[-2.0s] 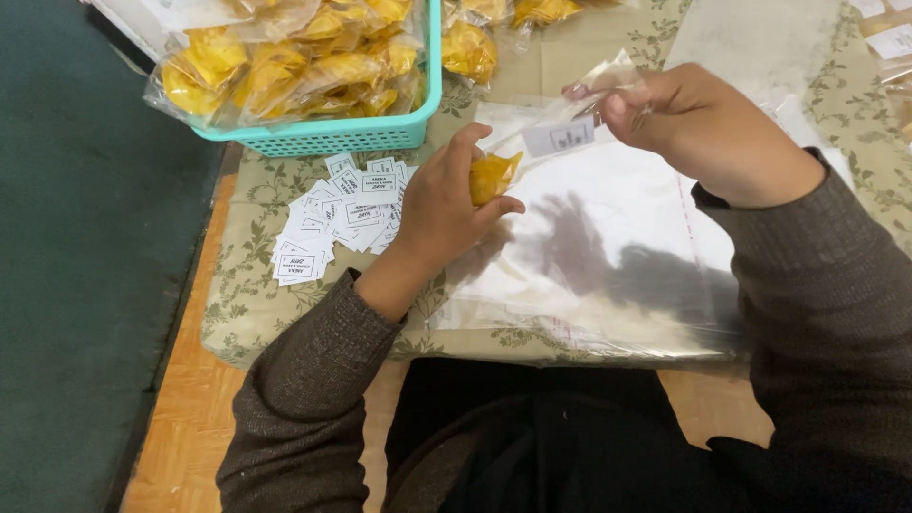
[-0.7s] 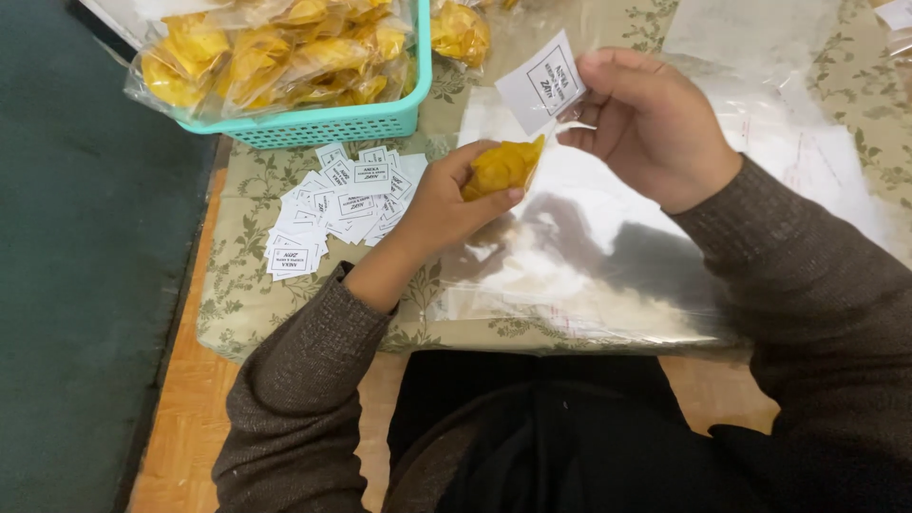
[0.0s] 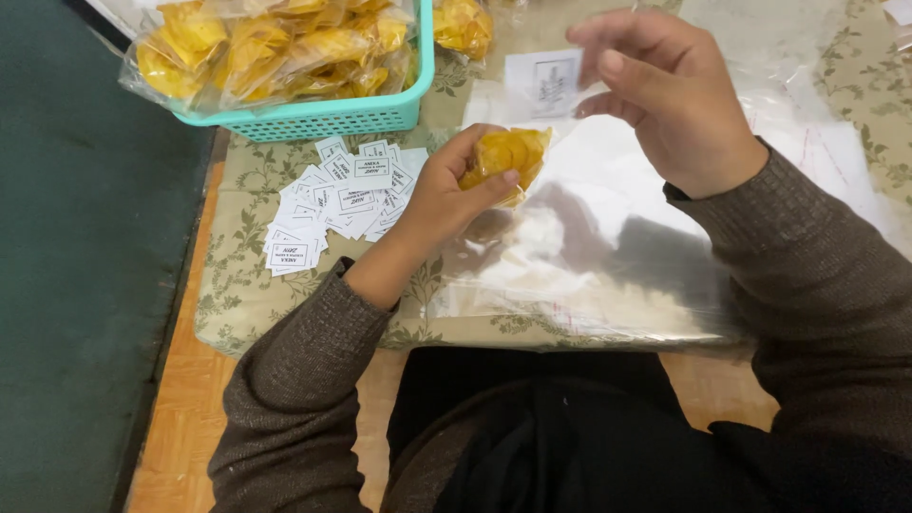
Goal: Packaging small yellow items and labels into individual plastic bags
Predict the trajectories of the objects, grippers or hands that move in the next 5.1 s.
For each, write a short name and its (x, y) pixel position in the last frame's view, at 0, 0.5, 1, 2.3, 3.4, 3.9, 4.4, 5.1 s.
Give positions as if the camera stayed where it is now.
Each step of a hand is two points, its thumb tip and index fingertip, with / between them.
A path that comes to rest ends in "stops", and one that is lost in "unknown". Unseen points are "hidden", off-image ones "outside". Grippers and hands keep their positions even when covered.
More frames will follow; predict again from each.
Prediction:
small clear bag of yellow chips with label: (516, 147) (523, 151) (525, 159) (509, 197) (515, 178) (519, 171) (512, 164) (505, 167)
white printed paper label: (544, 83) (555, 105) (542, 111) (529, 172) (541, 143) (549, 133) (536, 136) (522, 140)
left hand: (517, 175)/(516, 149) (522, 179)/(519, 150) (511, 174)/(521, 155) (517, 183)/(522, 181) (520, 200)/(509, 137) (520, 207)/(517, 138) (519, 187)/(512, 131) (516, 183)/(512, 138)
right hand: (587, 72)/(575, 50) (548, 114)/(544, 128) (544, 119)/(570, 138) (658, 153)/(567, 184) (564, 147)/(548, 106) (594, 102)/(553, 91) (556, 122)/(555, 109) (548, 133)/(556, 123)

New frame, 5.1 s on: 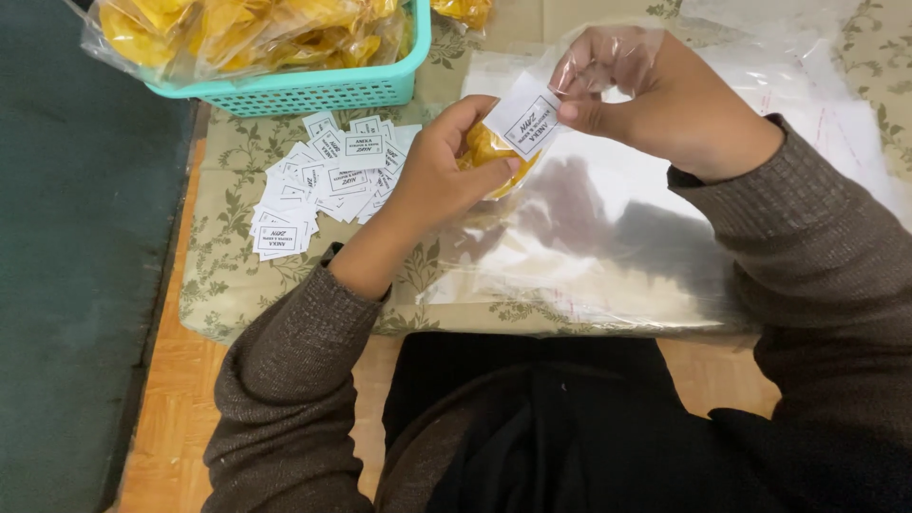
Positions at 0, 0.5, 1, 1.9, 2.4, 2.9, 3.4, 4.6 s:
small clear bag of yellow chips with label: (506, 147) (502, 149) (507, 102) (540, 156) outside outside (830, 17) (615, 229)
white printed paper label: (524, 118) (521, 146) (507, 86) (549, 131) outside hidden hidden hidden
large clear plastic bag: (591, 214) (591, 214) (591, 214) (591, 214) (591, 214) (615, 197) (561, 140) (531, 130)
left hand: (517, 165)/(513, 115) (514, 182)/(522, 120) (503, 119)/(507, 65) (515, 84)/(513, 93) (585, 119)/(571, 134) (686, 229)/(678, 223) (587, 71)/(592, 89) (461, 80)/(487, 66)
right hand: (553, 111)/(561, 99) (568, 110)/(536, 115) (629, 17)/outside (529, 148)/outside outside unknown

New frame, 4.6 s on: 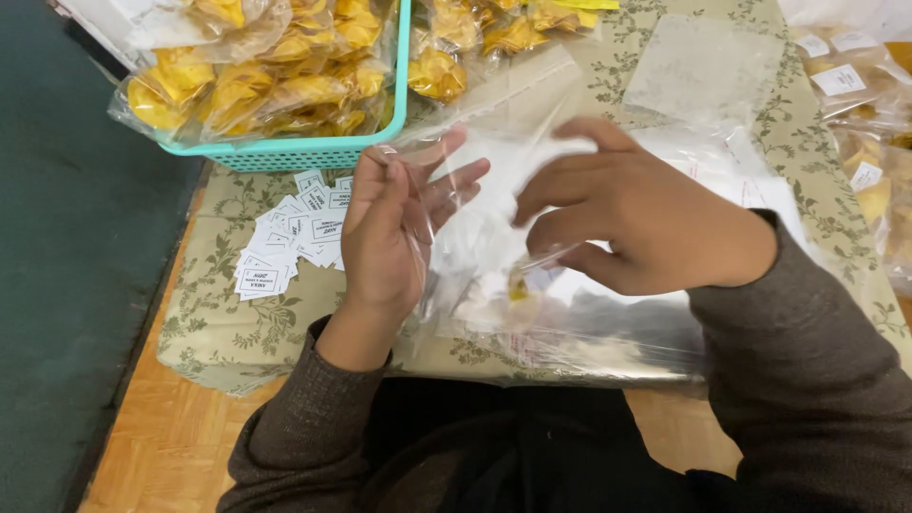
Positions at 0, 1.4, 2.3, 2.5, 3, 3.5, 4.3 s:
small clear bag of yellow chips with label: (524, 288) (522, 264) (501, 237) (500, 239) (491, 243) stops
white printed paper label: hidden (548, 252) (527, 231) (525, 235) (493, 227) stops
large clear plastic bag: (482, 200) (535, 282) (586, 281) (591, 279) (591, 274) (582, 274) (562, 272)
left hand: (403, 165)/(426, 154) (661, 318)/(652, 326) (493, 275)/(472, 195) (491, 282)/(473, 192) (497, 280)/(491, 201) (492, 257)/(501, 200) (490, 258)/(475, 202)
right hand: (550, 250)/(538, 268) (617, 240)/(594, 244) (564, 242)/(548, 238) (551, 252)/(559, 256) (517, 239)/(516, 241) (521, 218)/(509, 223) (882, 166)/(800, 127)

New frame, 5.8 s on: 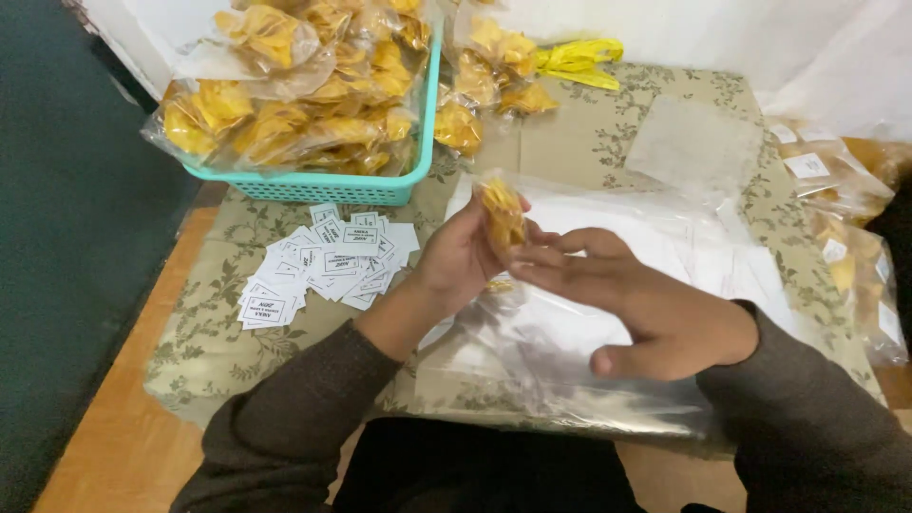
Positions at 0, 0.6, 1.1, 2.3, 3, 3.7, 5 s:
small clear bag of yellow chips without label: (502, 218) (520, 278) (509, 252) (511, 245) (520, 241) (386, 162) (476, 187)
left hand: (485, 195)/(527, 210) (500, 235)/(538, 250) (511, 258)/(516, 225) (482, 221)/(509, 215) (518, 270)/(515, 214) (367, 165)/(360, 143) (427, 197)/(427, 160)
right hand: (595, 358)/(518, 266) (537, 301)/(527, 252) (544, 292)/(530, 270) (544, 296)/(532, 284) (566, 239)/(575, 231) (636, 190)/(641, 190) (638, 169)/(630, 172)

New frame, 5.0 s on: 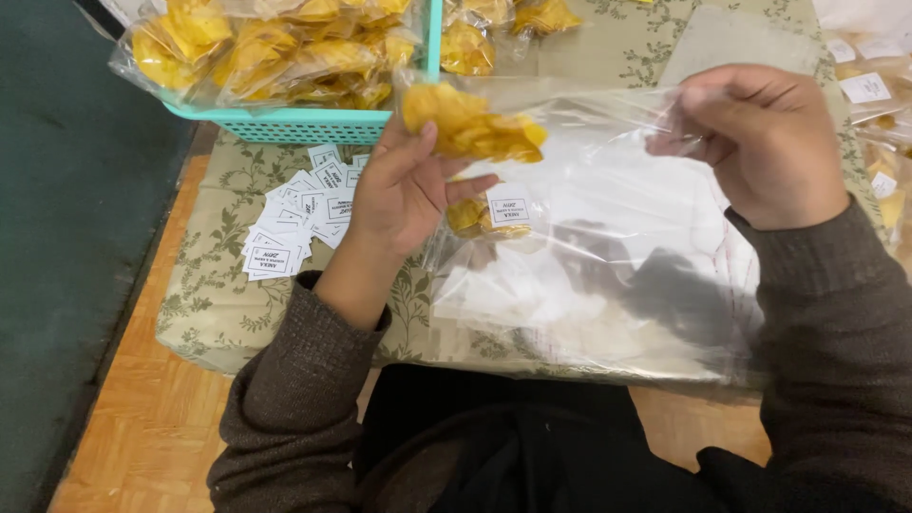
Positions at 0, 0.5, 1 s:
small clear bag of yellow chips without label: (492, 124) (543, 218) (510, 190)
left hand: (437, 137)/(436, 94) (475, 208)/(545, 182) (536, 220)/(543, 182)

